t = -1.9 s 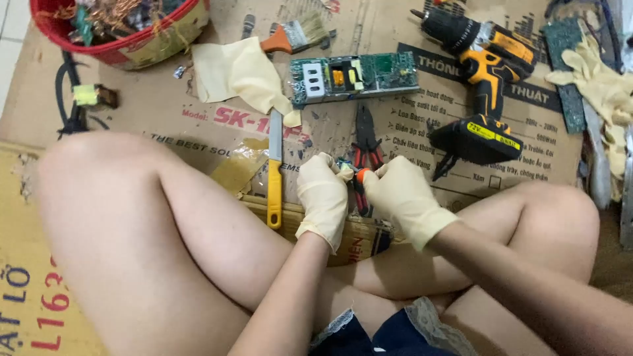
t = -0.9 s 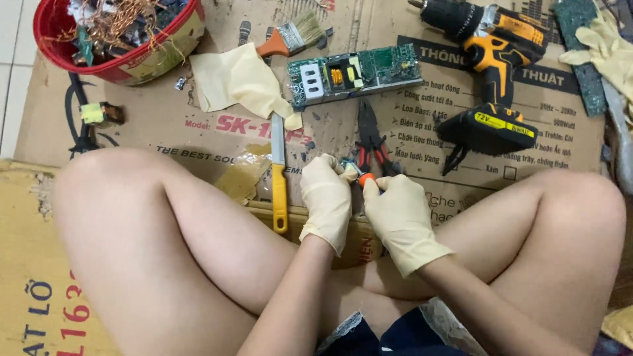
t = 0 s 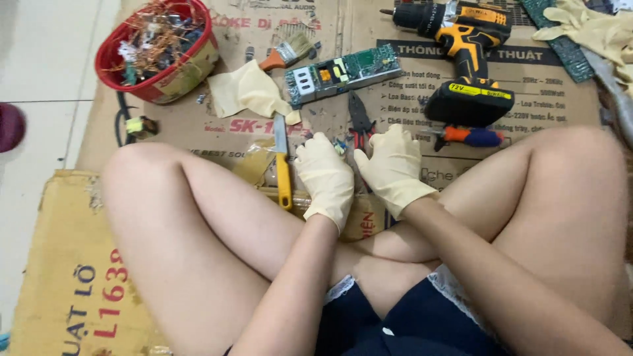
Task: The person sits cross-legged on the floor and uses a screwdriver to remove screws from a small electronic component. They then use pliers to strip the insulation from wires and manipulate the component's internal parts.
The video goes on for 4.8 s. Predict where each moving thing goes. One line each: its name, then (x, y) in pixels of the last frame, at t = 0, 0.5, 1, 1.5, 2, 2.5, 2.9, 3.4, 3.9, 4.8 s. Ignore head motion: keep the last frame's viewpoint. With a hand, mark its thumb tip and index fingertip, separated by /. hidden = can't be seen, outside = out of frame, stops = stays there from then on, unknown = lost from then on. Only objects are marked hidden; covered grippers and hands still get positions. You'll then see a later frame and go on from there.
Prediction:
red and black pliers: (361, 129) (361, 129) (361, 129) (361, 129) (374, 123) (402, 130) (384, 146) (386, 149) (391, 155) (389, 153)
small circuit board with yellow transformer: (339, 147) (344, 145) (345, 153) (334, 150) (344, 147) (343, 135) (318, 128) (331, 137) (334, 135) hidden
left hand: (338, 156)/(325, 146) (341, 143)/(337, 144) (343, 153)/(339, 159) (344, 155)/(334, 146) (336, 139)/(333, 139) (331, 131)/(331, 124) (307, 123)/(301, 117) (323, 128)/(318, 124) (329, 127)/(324, 125) (327, 97)/(325, 123)
right hand: (356, 154)/(373, 153) (344, 156)/(347, 137) (347, 162)/(348, 150) (351, 153)/(382, 147) (370, 147)/(374, 145) (378, 142)/(389, 153) (388, 169)/(396, 151) (423, 166)/(418, 146) (413, 169)/(422, 156) (408, 161)/(416, 144)

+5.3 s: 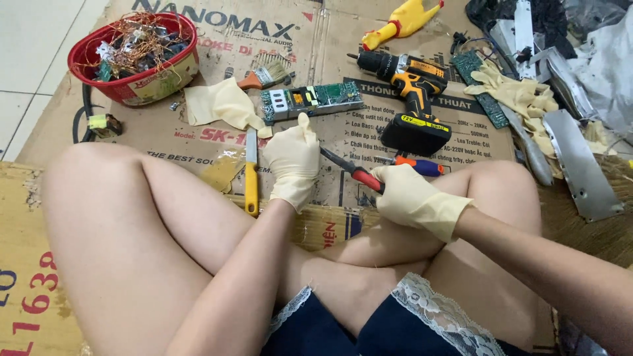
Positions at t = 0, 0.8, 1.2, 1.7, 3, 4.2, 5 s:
red and black pliers: (360, 175) (374, 182) (371, 150) (361, 161) (368, 177) (371, 176) (342, 179)
small circuit board with yellow transformer: hidden (314, 149) (311, 158) (307, 145) (327, 160) hidden (307, 144)
left hand: (304, 119)/(309, 139) (303, 119)/(308, 144) (297, 124)/(301, 143) (290, 116)/(301, 143) (315, 127)/(317, 157) (321, 124)/(321, 153) (282, 123)/(304, 147)
right hand: (379, 200)/(375, 195) (394, 202)/(379, 158) (375, 189)/(360, 156) (397, 174)/(372, 136) (368, 199)/(386, 198) (380, 195)/(388, 172) (335, 225)/(355, 218)

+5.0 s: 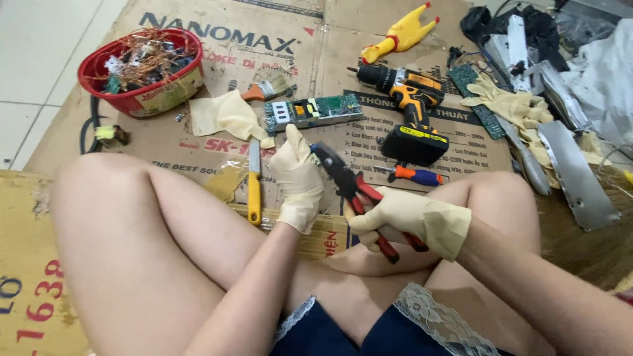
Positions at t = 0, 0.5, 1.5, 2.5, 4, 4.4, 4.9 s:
orange and blue screwdriver: (409, 174) hidden hidden (399, 171) (345, 181) stops
red and black pliers: (349, 185) (260, 89) (269, 89) (362, 100) stops
small circuit board with yellow transformer: (315, 151) (253, 164) (260, 167) (307, 166) (317, 164) stops
left hand: (291, 130)/(311, 153) (230, 156)/(250, 169) (241, 160)/(257, 164) (303, 164)/(299, 164) (307, 162)/(308, 158) stops
right hand: (343, 229)/(362, 223) (270, 120)/(271, 117) (272, 103)/(291, 98) (414, 167)/(408, 163) (341, 187)/(342, 180) stops

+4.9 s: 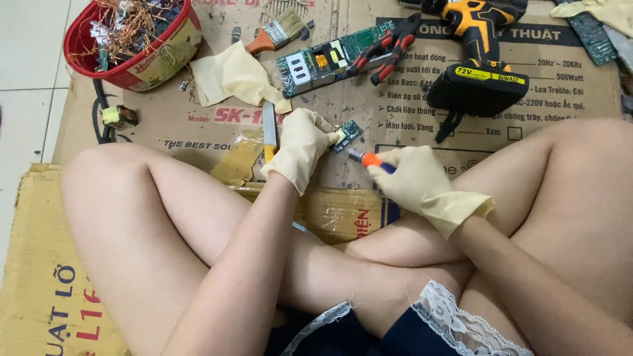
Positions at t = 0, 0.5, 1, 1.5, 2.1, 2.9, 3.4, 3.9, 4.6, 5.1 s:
orange and blue screwdriver: (376, 162) (397, 144) (390, 146) (407, 127) (425, 123) (424, 126) (424, 126) (424, 126) (424, 126) (408, 128)
small circuit board with yellow transformer: (345, 135) (345, 134) (342, 132) (354, 121) (383, 136) (375, 142) (361, 139) (391, 119) (358, 141) (326, 132)
left hand: (333, 135)/(333, 129) (333, 134)/(333, 128) (336, 137)/(334, 128) (356, 129)/(346, 123) (375, 131)/(353, 103) (404, 160)/(382, 132) (371, 146)/(368, 129) (345, 132)/(342, 134) (358, 152)/(358, 146) (329, 137)/(325, 133)
right hand: (370, 172)/(372, 161) (392, 151)/(398, 141) (383, 154)/(387, 142) (401, 127)/(405, 116) (403, 140)/(396, 129) (395, 143)/(396, 128) (376, 154)/(380, 149) (394, 130)/(401, 133) (386, 135)/(385, 149) (396, 141)/(410, 137)

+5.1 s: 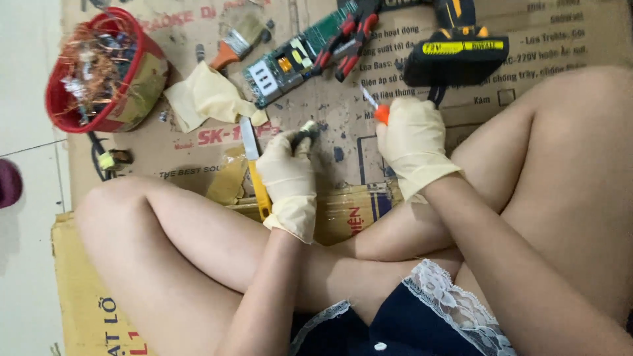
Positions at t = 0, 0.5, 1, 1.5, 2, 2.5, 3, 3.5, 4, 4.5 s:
orange and blue screwdriver: (384, 115) (334, 146) (342, 146) (339, 153) (334, 164) (332, 161) (327, 169) (319, 169) stops
small circuit board with yellow transformer: (304, 133) (301, 142) (300, 140) (317, 147) (315, 149) (321, 153) (314, 157) stops
left hand: (308, 138)/(302, 135) (301, 145)/(300, 146) (282, 136)/(288, 148) (289, 135)/(295, 147) (282, 135)/(288, 146) (293, 143)/(298, 153) (284, 139)/(290, 149) (284, 141)/(289, 151) (286, 142)/(291, 151) (290, 146)/(296, 155)
right hand: (381, 125)/(395, 117) (329, 155)/(322, 136) (334, 160)/(333, 137) (339, 163)/(338, 149) (335, 153)/(331, 160) (336, 170)/(337, 168) (332, 162)/(334, 165) (326, 162)/(327, 169) (322, 174)/(328, 161) (332, 171)/(336, 169)

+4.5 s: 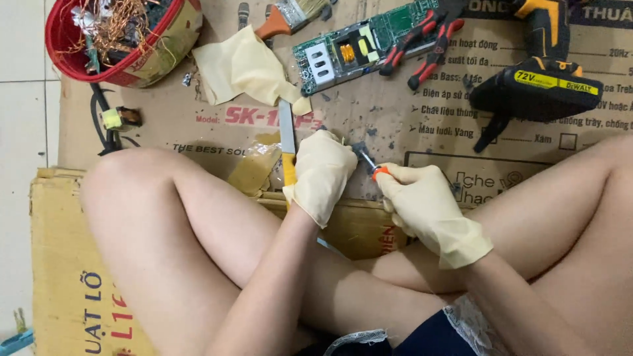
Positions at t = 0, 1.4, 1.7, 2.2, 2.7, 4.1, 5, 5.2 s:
orange and blue screwdriver: (381, 174) (379, 167) (375, 164) (379, 163) (392, 174) (391, 174) (388, 178) (391, 164)
left hand: (333, 131)/(334, 141) (343, 125)/(344, 134) (342, 125)/(343, 132) (347, 130)/(348, 137) (347, 129)/(348, 135) (345, 126)/(346, 132) (350, 128)/(351, 133) (351, 129)/(352, 135)
right hand: (383, 173)/(381, 168) (377, 160)/(371, 170) (374, 161)/(368, 177) (379, 163)/(374, 165) (392, 174)/(395, 168) (384, 156)/(384, 173) (388, 180)/(389, 173) (391, 163)/(391, 158)

